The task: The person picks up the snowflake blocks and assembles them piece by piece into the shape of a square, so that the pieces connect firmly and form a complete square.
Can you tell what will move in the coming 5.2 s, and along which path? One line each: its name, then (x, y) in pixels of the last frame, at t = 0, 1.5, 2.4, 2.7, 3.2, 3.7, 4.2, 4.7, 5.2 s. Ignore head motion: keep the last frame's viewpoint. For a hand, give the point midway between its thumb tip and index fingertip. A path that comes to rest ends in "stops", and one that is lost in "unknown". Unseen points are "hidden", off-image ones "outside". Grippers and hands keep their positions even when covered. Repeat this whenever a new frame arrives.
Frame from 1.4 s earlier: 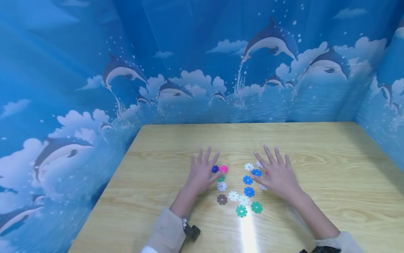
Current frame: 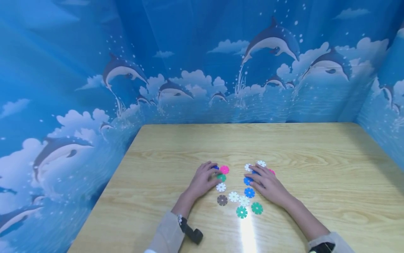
green snowflake block: (222, 178) (220, 177) (231, 171) (235, 166) (237, 165) (237, 165) (237, 167) (228, 164) (228, 164)
blue snowflake block: (248, 181) (251, 180) (248, 171) (247, 165) (246, 165) (245, 166) (242, 166) (236, 163) (236, 164)
left hand: (221, 177) (220, 176) (231, 169) (236, 164) (238, 160) (240, 162) (239, 163) (231, 161) (230, 160)
right hand: (247, 180) (250, 180) (247, 169) (246, 162) (246, 164) (246, 166) (243, 167) (253, 165) (254, 174)

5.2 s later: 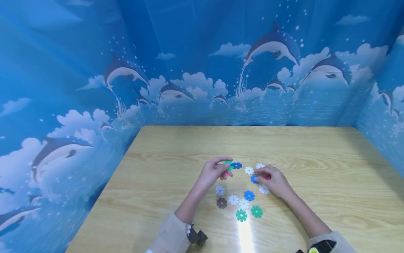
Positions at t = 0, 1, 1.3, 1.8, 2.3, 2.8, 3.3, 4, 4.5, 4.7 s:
blue snowflake block: (255, 179) (258, 174) (255, 169) (248, 165) (246, 166) stops
right hand: (254, 177) (256, 173) (253, 166) (247, 160) (245, 163) (243, 164) (249, 159) (248, 168) stops

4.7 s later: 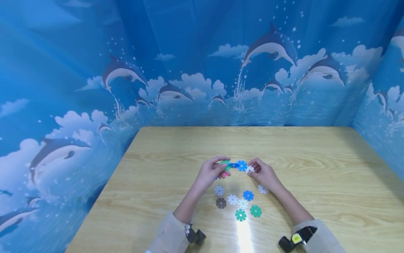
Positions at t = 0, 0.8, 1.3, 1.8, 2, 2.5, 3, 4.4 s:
white snowflake block: (250, 169) (253, 159) (249, 160) stops
right hand: (248, 170) (251, 156) (248, 158) (247, 160) (247, 161) (244, 162) (247, 158) (266, 175)

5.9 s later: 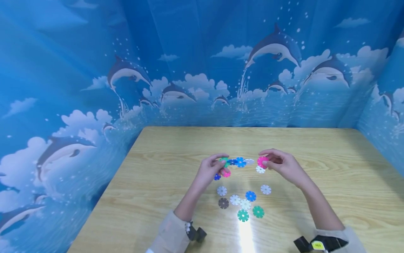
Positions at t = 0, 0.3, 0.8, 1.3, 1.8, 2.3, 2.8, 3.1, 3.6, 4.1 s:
green snowflake block: (225, 162) (225, 163) (226, 163) (227, 164) (227, 164) (230, 172) (226, 197) stops
blue snowflake block: (233, 162) (233, 162) (234, 163) (235, 164) (234, 163) (237, 169) (230, 191) stops
blue snowflake block: (241, 162) (240, 162) (242, 163) (242, 163) (242, 162) (244, 167) (235, 185) (234, 183) (232, 181) (231, 179)
white snowflake block: (249, 162) (249, 161) (250, 162) (250, 162) (251, 161) (251, 162) (240, 178) (238, 175) (234, 173) (233, 172)
pink snowflake block: (263, 162) (261, 161) (259, 164) (259, 164) (258, 163) (258, 160) (245, 172) (241, 168) (235, 165) (235, 163)
left hand: (226, 159) (226, 159) (227, 159) (229, 161) (228, 161) (228, 161) (241, 172) (239, 168) (234, 164) (234, 163)
right hand: (262, 160) (259, 158) (257, 159) (257, 159) (256, 158) (259, 156) (246, 168) (254, 160) (261, 164) (260, 168)

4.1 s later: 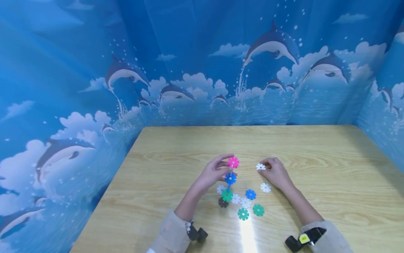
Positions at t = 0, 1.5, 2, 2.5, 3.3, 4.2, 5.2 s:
white snowflake block: (261, 167) (250, 161) (246, 163) (245, 164) (242, 165) (240, 168) (238, 164)
right hand: (260, 167) (248, 159) (244, 162) (241, 165) (241, 167) stops

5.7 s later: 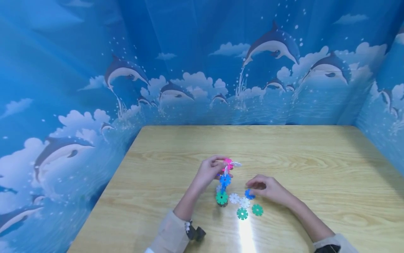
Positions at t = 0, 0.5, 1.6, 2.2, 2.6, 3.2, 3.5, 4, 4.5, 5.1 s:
green snowflake block: (222, 198) (222, 199) (222, 199) (225, 198) (227, 199) (230, 200) (230, 200) (230, 201) (230, 202) (228, 199)
blue snowflake block: (249, 195) (249, 194) (253, 183) (250, 166) (247, 164) (246, 165) (246, 165) (245, 167) (244, 168) (243, 164)
right hand: (248, 189) (247, 193) (251, 181) (247, 162) (246, 160) (244, 161) (244, 162) (244, 164) (243, 165) (251, 161)

